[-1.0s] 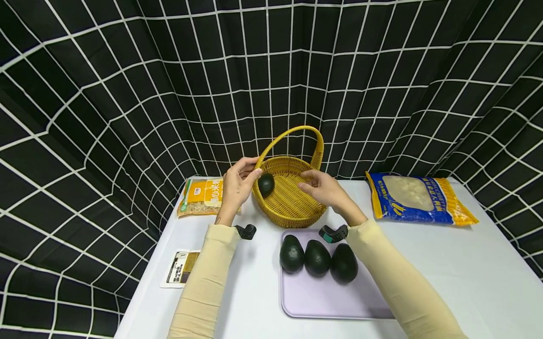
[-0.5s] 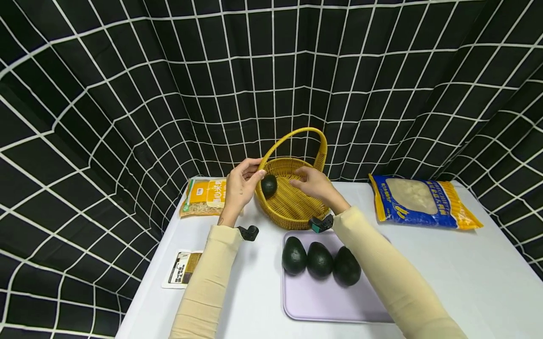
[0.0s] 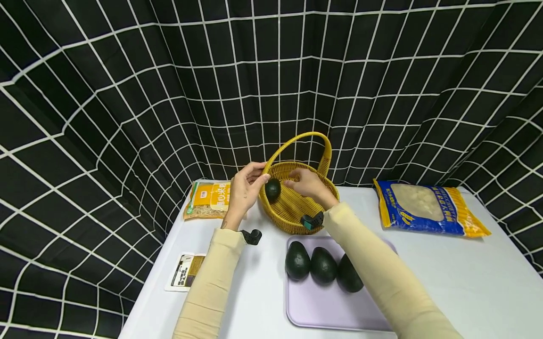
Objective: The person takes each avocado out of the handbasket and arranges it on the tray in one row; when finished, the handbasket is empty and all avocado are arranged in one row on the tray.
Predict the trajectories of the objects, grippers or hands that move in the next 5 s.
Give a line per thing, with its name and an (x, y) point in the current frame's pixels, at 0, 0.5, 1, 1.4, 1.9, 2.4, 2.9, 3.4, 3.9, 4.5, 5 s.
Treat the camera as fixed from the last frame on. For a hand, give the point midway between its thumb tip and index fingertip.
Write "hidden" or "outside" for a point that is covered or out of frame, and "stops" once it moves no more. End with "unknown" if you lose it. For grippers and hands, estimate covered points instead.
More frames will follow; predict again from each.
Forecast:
dark green avocado: (272, 189) (272, 189) (272, 189) (272, 189) (272, 189) (273, 189) (274, 189) (274, 190) (281, 190) (285, 187) (290, 189)
right hand: (292, 178) (285, 180) (284, 182) (281, 183) (278, 182) (276, 183) (274, 186) (275, 187) (281, 185) (286, 181) (290, 183)

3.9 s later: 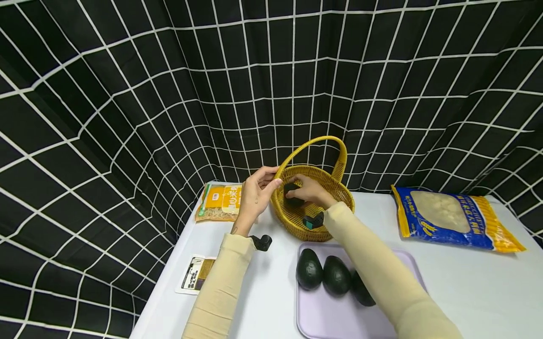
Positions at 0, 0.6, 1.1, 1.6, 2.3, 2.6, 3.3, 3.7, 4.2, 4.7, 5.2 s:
dark green avocado: (293, 195) (297, 193) (302, 194) (312, 197) (328, 202) (336, 205) (359, 216) (373, 227) (391, 250) (399, 273) (400, 290)
right hand: (293, 189) (298, 186) (303, 187) (312, 190) (329, 194) (336, 197) (360, 207) (376, 217) (395, 238) (402, 262) (401, 278)

